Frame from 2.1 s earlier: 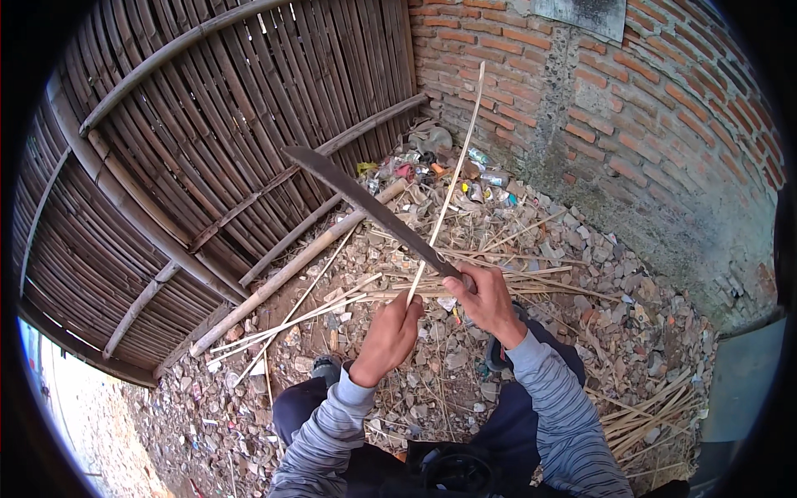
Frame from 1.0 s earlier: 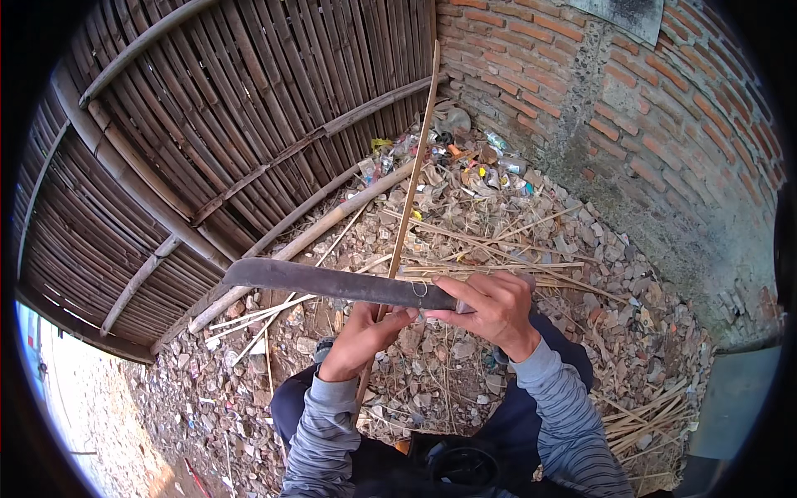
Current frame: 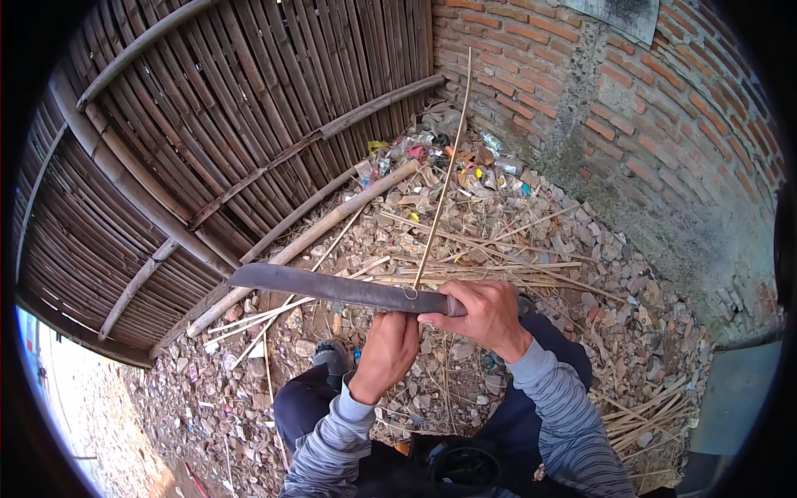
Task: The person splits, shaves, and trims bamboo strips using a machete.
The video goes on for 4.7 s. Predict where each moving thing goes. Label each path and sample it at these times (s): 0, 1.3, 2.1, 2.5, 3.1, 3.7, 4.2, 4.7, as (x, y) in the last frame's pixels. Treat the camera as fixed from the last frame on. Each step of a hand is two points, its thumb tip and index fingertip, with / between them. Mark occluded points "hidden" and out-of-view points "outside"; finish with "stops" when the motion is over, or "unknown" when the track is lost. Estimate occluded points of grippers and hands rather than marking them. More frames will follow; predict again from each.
machete: (355, 291) (340, 271) (415, 176) (368, 267) (551, 146) (355, 264) (353, 262) (350, 275)
long thin bamboo strip: (427, 249) (419, 254) (447, 262) (442, 264) (423, 283) (419, 252) (428, 253) (434, 252)
left hand: (412, 319)/(410, 319) (410, 317)/(402, 315) (417, 343)/(411, 343) (411, 356)/(404, 355) (399, 363)/(397, 364) (400, 311)/(414, 329) (415, 310)/(421, 332) (417, 313)/(416, 337)
right hand: (422, 321)/(442, 292) (414, 296)/(433, 282) (466, 238)/(480, 239) (446, 289)/(467, 272) (551, 190)/(542, 216) (430, 294)/(452, 278) (429, 296)/(452, 279) (433, 302)/(454, 280)

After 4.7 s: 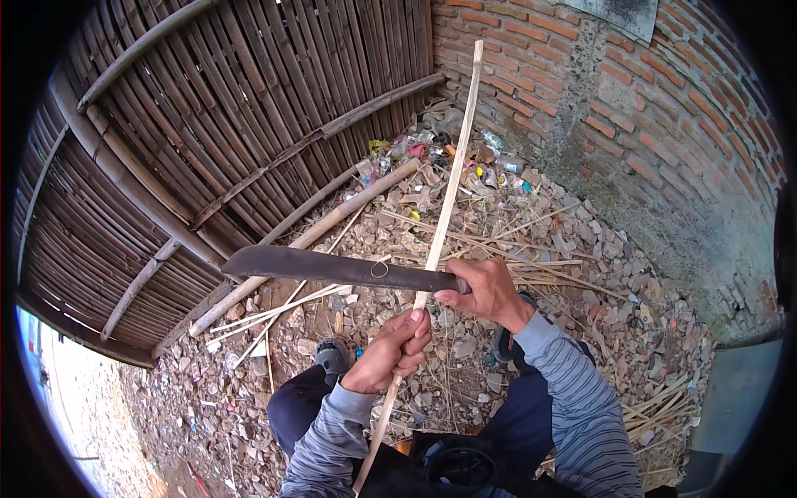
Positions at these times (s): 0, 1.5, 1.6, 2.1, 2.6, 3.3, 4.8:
machete: (352, 271) (398, 191) (420, 168) (454, 156) (454, 157) (407, 197) (524, 136)
long thin bamboo strip: (436, 249) (443, 260) (447, 265) (454, 271) (447, 281) (437, 282) (452, 303)
left hand: (419, 309)/(418, 333) (422, 322)/(418, 348) (423, 324)/(418, 349) (421, 336)/(414, 359) (413, 347)/(407, 370) (401, 351)/(393, 372) (377, 406)/(365, 422)
right hand: (435, 298)/(456, 277) (463, 255)/(477, 243) (474, 237)/(486, 233) (490, 225)/(500, 224) (495, 220)/(508, 219) (469, 239)/(501, 208) (549, 197)/(566, 204)

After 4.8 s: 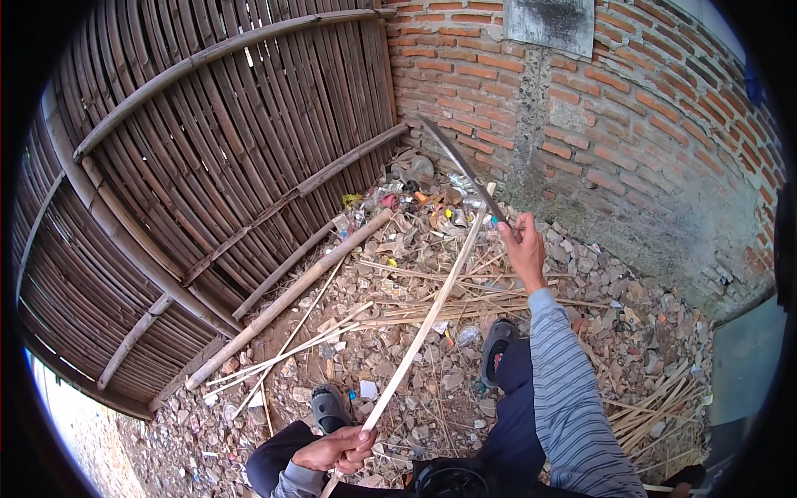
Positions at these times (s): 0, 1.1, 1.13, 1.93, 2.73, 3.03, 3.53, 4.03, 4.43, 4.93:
machete: (471, 177) (526, 207) (524, 207) (363, 269) (349, 294) (348, 295) (358, 277) (389, 235) (386, 242) (422, 197)
long thin bamboo strip: (422, 332) (446, 324) (444, 325) (381, 312) (383, 315) (381, 315) (386, 317) (392, 323) (386, 331) (387, 357)
left hand: (366, 431)/(358, 446) (399, 392)/(396, 414) (400, 391)/(394, 412) (380, 327)/(374, 337) (381, 333)/(372, 340) (380, 332)/(371, 339) (384, 334)/(375, 341) (388, 342)/(379, 346) (384, 351)/(374, 357) (370, 405)/(360, 411)
right hand: (500, 227)/(518, 230) (498, 233)/(492, 239) (499, 232)/(494, 239) (422, 304)/(431, 308) (404, 317)/(420, 314) (401, 321)/(418, 316) (407, 303)/(420, 302) (431, 272)/(443, 273) (435, 272)/(447, 267) (463, 242)/(472, 244)

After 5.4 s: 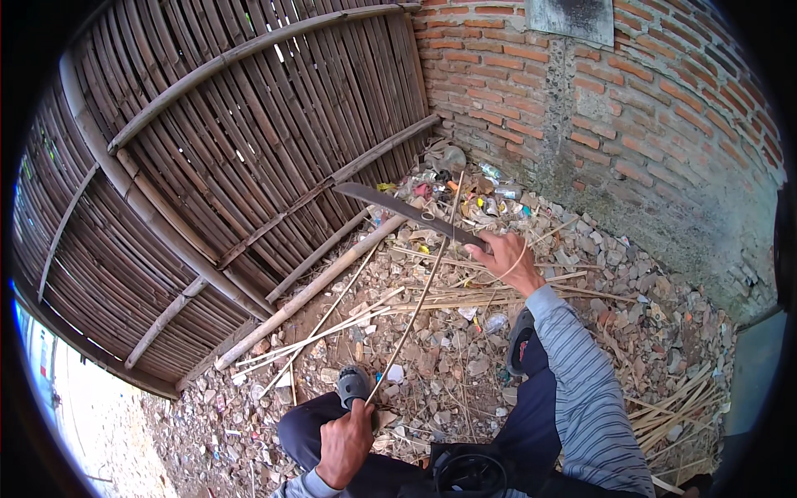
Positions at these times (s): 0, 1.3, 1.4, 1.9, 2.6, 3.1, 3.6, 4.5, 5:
machete: (417, 215) (420, 246) (415, 245) (448, 216) (425, 212) (370, 279) (363, 286) (394, 246) (425, 205)
long thin bamboo strip: (396, 352) (330, 243) (344, 230) (422, 213) (422, 249) (413, 265) (420, 263) (434, 266) (437, 266)
left hand: (371, 410)/(361, 418) (347, 261)/(343, 255) (352, 249)/(351, 240) (426, 251)/(372, 204) (421, 310)/(427, 326) (413, 324)/(407, 321) (413, 327)/(408, 326) (420, 340)/(411, 341) (421, 337)/(415, 342)
right hand: (470, 247)/(485, 245) (439, 306)/(435, 305) (434, 310)/(431, 308) (437, 274)/(436, 277) (454, 269)/(459, 272) (440, 305)/(441, 293) (434, 309)/(439, 295) (459, 274)/(463, 265) (465, 256)/(470, 250)

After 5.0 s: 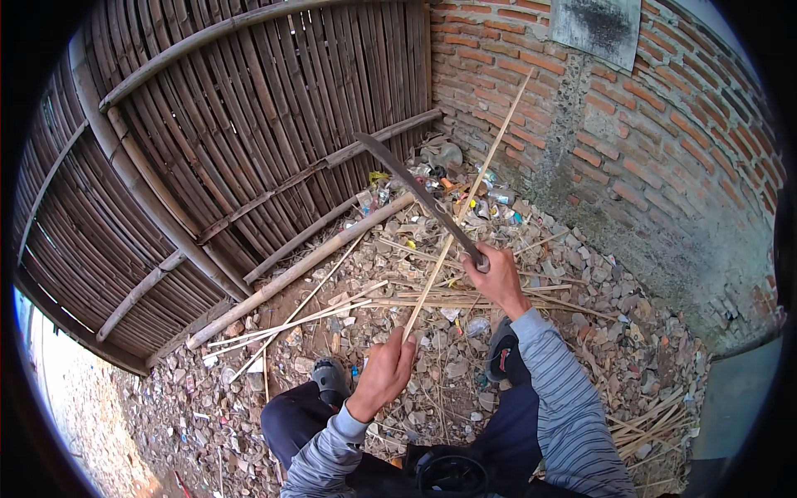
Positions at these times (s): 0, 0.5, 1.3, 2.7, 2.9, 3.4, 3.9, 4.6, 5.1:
machete: (430, 202) (378, 255) (362, 301) (353, 286) (353, 290) (362, 269) (352, 289) (357, 281) (358, 305)
long thin bamboo strip: (437, 268) (430, 265) (415, 263) (401, 252) (403, 259) (396, 253) (398, 261) (419, 259) (427, 263)
left hand: (414, 340)/(407, 344) (406, 325)/(409, 338) (401, 316)/(406, 339) (401, 315)/(395, 324) (408, 321)/(395, 318) (392, 333)/(389, 330) (394, 333)/(393, 330) stops
right hand: (465, 259)/(470, 253) (435, 298)/(456, 289) (421, 323)/(445, 306) (423, 334)/(436, 310) (433, 325)/(439, 305) (435, 318)/(436, 305) (432, 329)/(430, 317) (435, 325)/(438, 315) (443, 321)/(443, 310)

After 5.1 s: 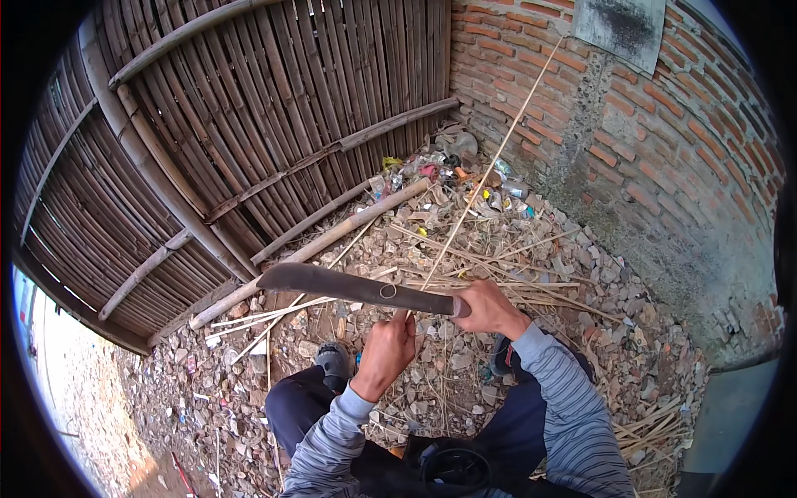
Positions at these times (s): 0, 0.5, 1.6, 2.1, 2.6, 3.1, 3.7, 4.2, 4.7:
machete: (370, 291) (390, 275) (403, 243) (411, 233) (408, 254) (411, 245) (490, 182) (417, 249) (500, 181)
long thin bamboo strip: (443, 251) (455, 257) (453, 253) (454, 251) (457, 260) (460, 257) (465, 264) (469, 280) (434, 292)
left hand: (407, 326)/(407, 323) (412, 327)/(410, 318) (420, 329)/(416, 340) (416, 329)/(411, 334) (410, 330)/(403, 330) (409, 330)/(401, 331) (410, 337)/(400, 337) (412, 347)/(403, 345) (390, 337)/(378, 333)
right hand: (456, 311)/(456, 300) (470, 304)/(473, 292) (470, 296)/(478, 291) (476, 299)/(481, 292) (483, 298)/(487, 287) (484, 291)/(491, 282) (525, 258)/(531, 252) (495, 287)/(499, 278) (545, 251)/(552, 247)

